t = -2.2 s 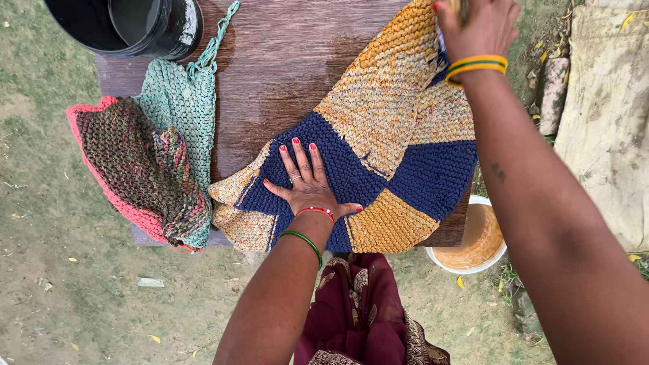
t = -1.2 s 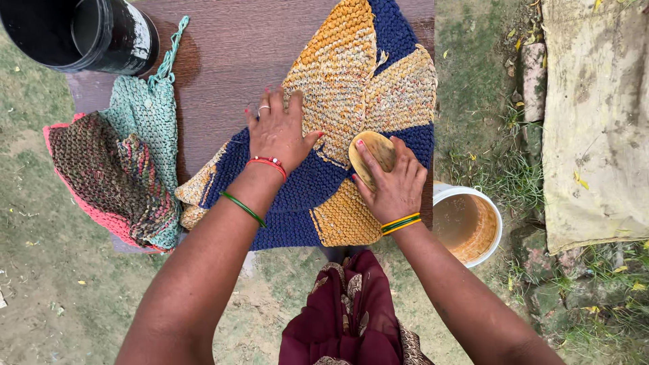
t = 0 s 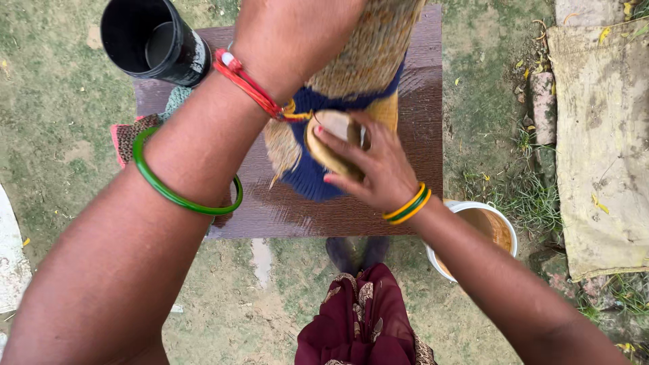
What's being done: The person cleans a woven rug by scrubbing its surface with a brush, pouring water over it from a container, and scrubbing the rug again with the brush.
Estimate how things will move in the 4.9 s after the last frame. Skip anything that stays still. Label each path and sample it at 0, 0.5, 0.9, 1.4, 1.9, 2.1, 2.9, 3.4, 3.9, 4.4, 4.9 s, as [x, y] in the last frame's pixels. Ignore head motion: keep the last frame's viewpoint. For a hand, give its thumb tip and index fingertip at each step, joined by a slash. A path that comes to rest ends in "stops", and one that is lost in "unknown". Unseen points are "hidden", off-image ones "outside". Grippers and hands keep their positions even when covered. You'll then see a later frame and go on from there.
navy and yellow woven rug: [408, 108] [502, 15] [346, 121] [349, 122] [351, 129] [355, 122] stops
oval wooden scrub brush: [335, 143] [357, 68] [397, 114] [446, 170] [387, 118] [388, 120] [389, 114] [389, 148] [422, 99] [443, 76] [296, 146]
right hand: [328, 181]/[319, 132] [330, 96]/[336, 51] [361, 228]/[353, 190] [433, 201]/[428, 154] [372, 144]/[377, 100] [371, 143]/[378, 100] [374, 137]/[380, 95] [380, 172]/[376, 136] [399, 129]/[408, 84] [419, 110]/[426, 67] [308, 170]/[282, 140]

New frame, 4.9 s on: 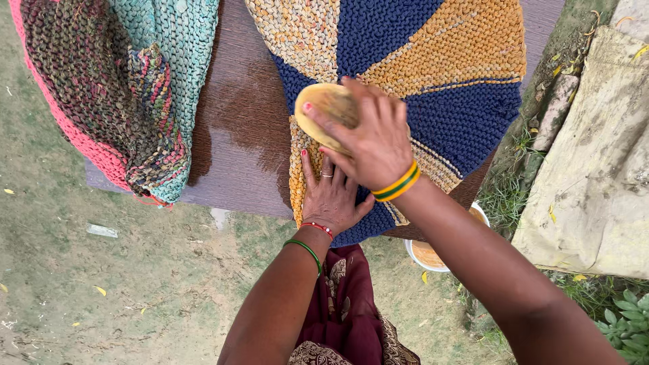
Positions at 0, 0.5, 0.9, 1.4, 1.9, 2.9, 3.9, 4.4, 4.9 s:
navy and yellow woven rug: [390, 93] [390, 93] [390, 93] [390, 93] [390, 93] [390, 93] [390, 93] [390, 93] [350, 149]
oval wooden scrub brush: [329, 117] [456, 5] [338, 82] [444, 120] [390, 173] [435, 192] [428, 197] hidden hidden
left hand: [375, 195]/[359, 153] [375, 191]/[365, 144] [375, 192]/[363, 145] [371, 186]/[364, 142] [330, 163]/[325, 128] [330, 162]/[326, 126] [328, 162]/[321, 126] [337, 154]/[327, 115] [325, 171]/[331, 133]
right hand: [331, 147]/[317, 106] [435, 42]/outside [339, 116]/[329, 70] [416, 145]/[430, 105] [374, 200]/[375, 169] [412, 213]/[421, 181] [407, 216]/[413, 185] unknown

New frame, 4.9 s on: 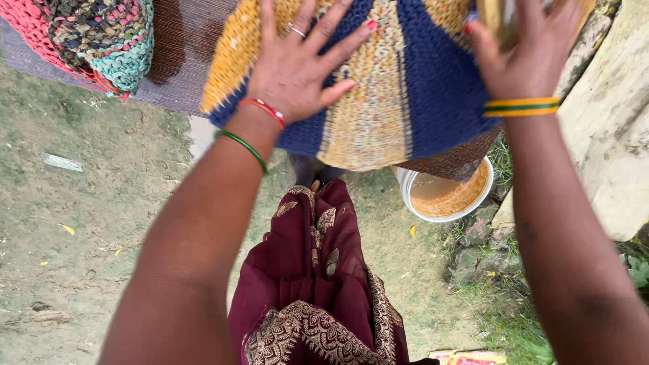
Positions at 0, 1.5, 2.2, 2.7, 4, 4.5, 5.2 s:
navy and yellow woven rug: [385, 56] [393, 22] [393, 22] [392, 19] outside stops
oval wooden scrub brush: hidden outside outside [475, 97] outside outside outside
left hand: [353, 79]/[369, 19] [435, 46]/outside [428, 42]/outside [405, 54]/outside [453, 66]/[483, 10] stops

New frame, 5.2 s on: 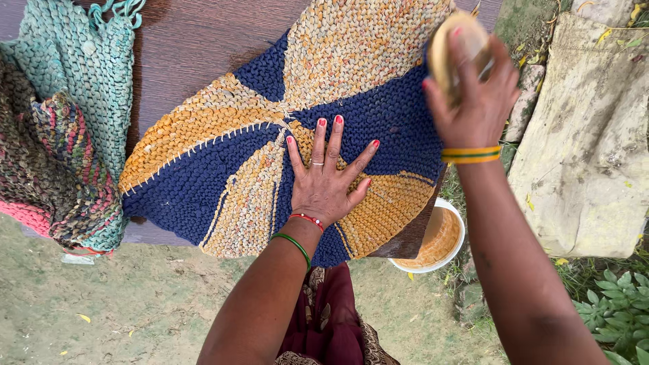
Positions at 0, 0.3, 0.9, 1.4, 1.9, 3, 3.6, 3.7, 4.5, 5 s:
oval wooden scrub brush: [459, 56] [470, 33] [471, 38] [393, 50] [347, 23] hidden [353, 21] outside [343, 74] [439, 44]
left hand: [370, 181]/[378, 143] [368, 179]/[376, 142] [350, 166]/[332, 108] [317, 171]/[254, 72] [317, 171]/[259, 73] stops
right hand: [428, 86]/[456, 38] [437, 62]/[471, 5] [440, 59]/[468, 13] [360, 83]/[386, 30] [339, 61]/[340, 5] unknown

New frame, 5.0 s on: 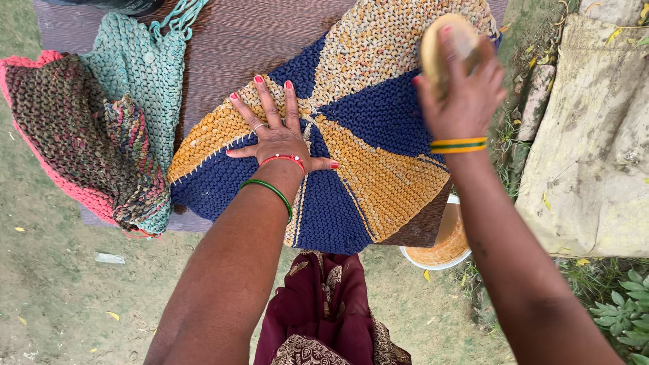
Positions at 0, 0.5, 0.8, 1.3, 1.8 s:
oval wooden scrub brush: [449, 53] [468, 96] [452, 112] [446, 137] [362, 95]
right hand: [415, 84]/[441, 36] [435, 118]/[459, 79] [419, 136]/[443, 97] [419, 158]/[435, 123] [363, 130]/[378, 85]

